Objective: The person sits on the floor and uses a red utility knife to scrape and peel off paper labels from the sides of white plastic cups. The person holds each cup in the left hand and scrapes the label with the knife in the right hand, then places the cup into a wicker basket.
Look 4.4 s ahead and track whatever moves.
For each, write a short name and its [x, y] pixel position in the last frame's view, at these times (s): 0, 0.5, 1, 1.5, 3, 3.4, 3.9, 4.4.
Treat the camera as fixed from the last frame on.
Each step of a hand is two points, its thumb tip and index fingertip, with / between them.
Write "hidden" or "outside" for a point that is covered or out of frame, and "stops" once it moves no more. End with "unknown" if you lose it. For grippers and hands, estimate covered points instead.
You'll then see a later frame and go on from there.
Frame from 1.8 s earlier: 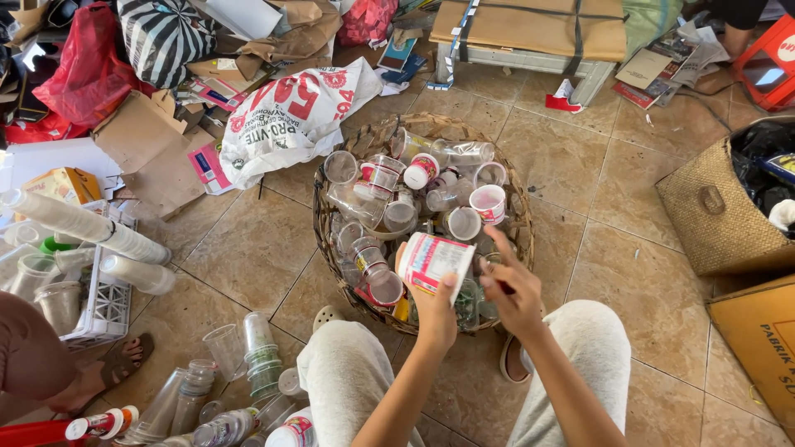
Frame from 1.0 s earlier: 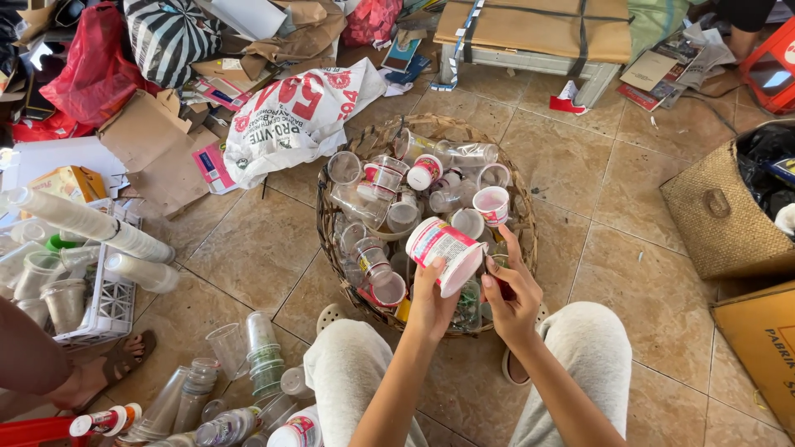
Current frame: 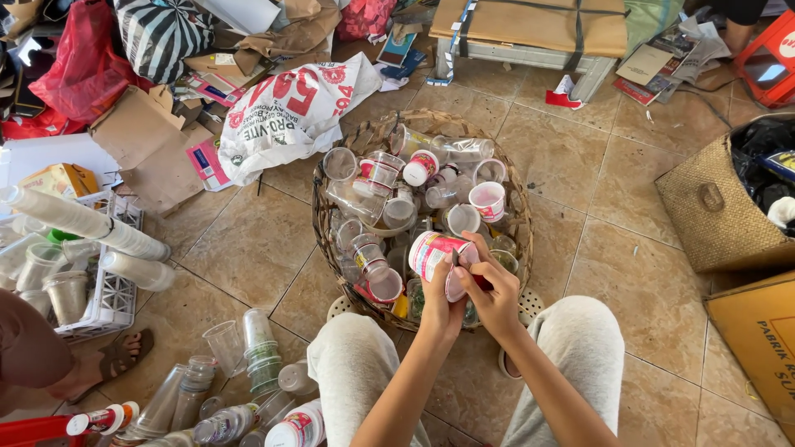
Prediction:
red utility knife: [473, 277] [478, 279] [498, 254] [468, 274] [473, 279] [489, 270] [480, 274] [484, 266]
right hand: [456, 266]/[459, 274] [458, 270]/[463, 279] [481, 253]/[477, 263] [452, 264]/[454, 270] [456, 268]/[455, 269] [470, 260]/[471, 268] [459, 264]/[462, 270] [466, 258]/[466, 268]

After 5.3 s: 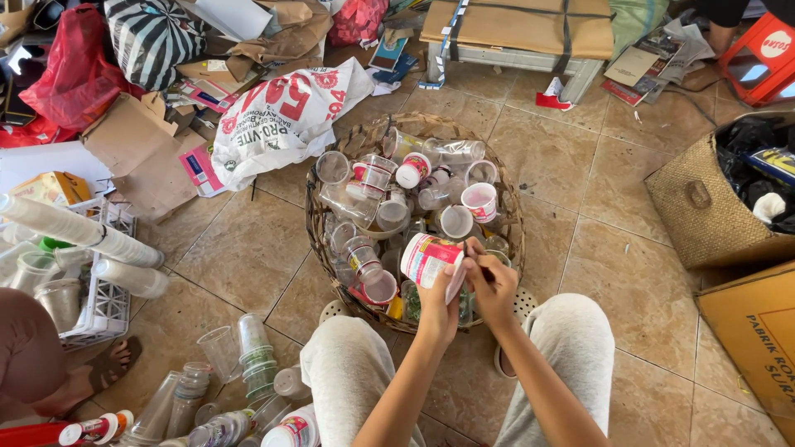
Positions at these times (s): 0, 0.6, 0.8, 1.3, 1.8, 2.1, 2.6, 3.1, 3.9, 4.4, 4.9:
white plastic cup with pink label: [432, 264] [431, 259] [433, 254] [436, 255] [433, 259] [433, 260] [432, 259] [432, 260] [430, 260] [420, 258] [415, 256]
red utility knife: [478, 264] [471, 274] [473, 272] [469, 279] [463, 275] [464, 275] [468, 274] [467, 272] [480, 281] [478, 265] [468, 254]
left hand: [451, 262]/[435, 255] [434, 260]/[433, 249] [407, 255]/[436, 239] [419, 247]/[440, 238] [436, 251]/[435, 249] [438, 251]/[433, 250] [431, 253]/[437, 251] [442, 250]/[429, 246] [439, 249]/[423, 242] [440, 255]/[409, 245] [418, 251]/[423, 242]
right hand: [462, 263]/[461, 269] [456, 267]/[455, 270] [458, 266]/[454, 263] [448, 272]/[446, 268] [448, 267]/[448, 270] [449, 265]/[453, 272] [448, 267]/[453, 273] [451, 265]/[455, 273] [454, 272]/[462, 267] [456, 262]/[465, 251] [449, 258]/[454, 245]

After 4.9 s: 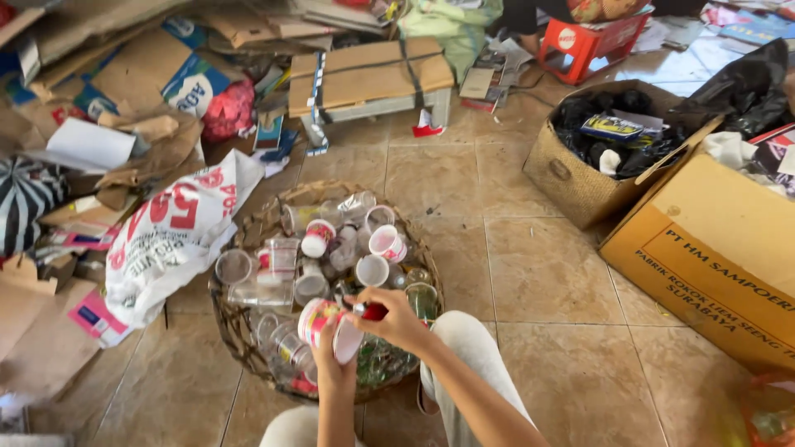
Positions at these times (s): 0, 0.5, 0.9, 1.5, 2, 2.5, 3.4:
white plastic cup with pink label: [329, 329] [341, 308] [339, 313] [341, 310] [340, 311] [341, 309] [275, 361]
red utility knife: [370, 310] [392, 299] [374, 307] [378, 307] [389, 305] [388, 301] [443, 309]
left hand: [329, 324]/[334, 311] [351, 291]/[331, 291] [341, 293]/[320, 306] [353, 296]/[324, 304] [354, 298]/[312, 306] [358, 297]/[309, 307] [284, 344]/[266, 368]
right hand: [352, 322]/[355, 307] [369, 303]/[377, 291] [354, 299]/[360, 299] [362, 296]/[366, 296] [370, 299]/[375, 287] [373, 295]/[376, 283] [449, 324]/[448, 313]

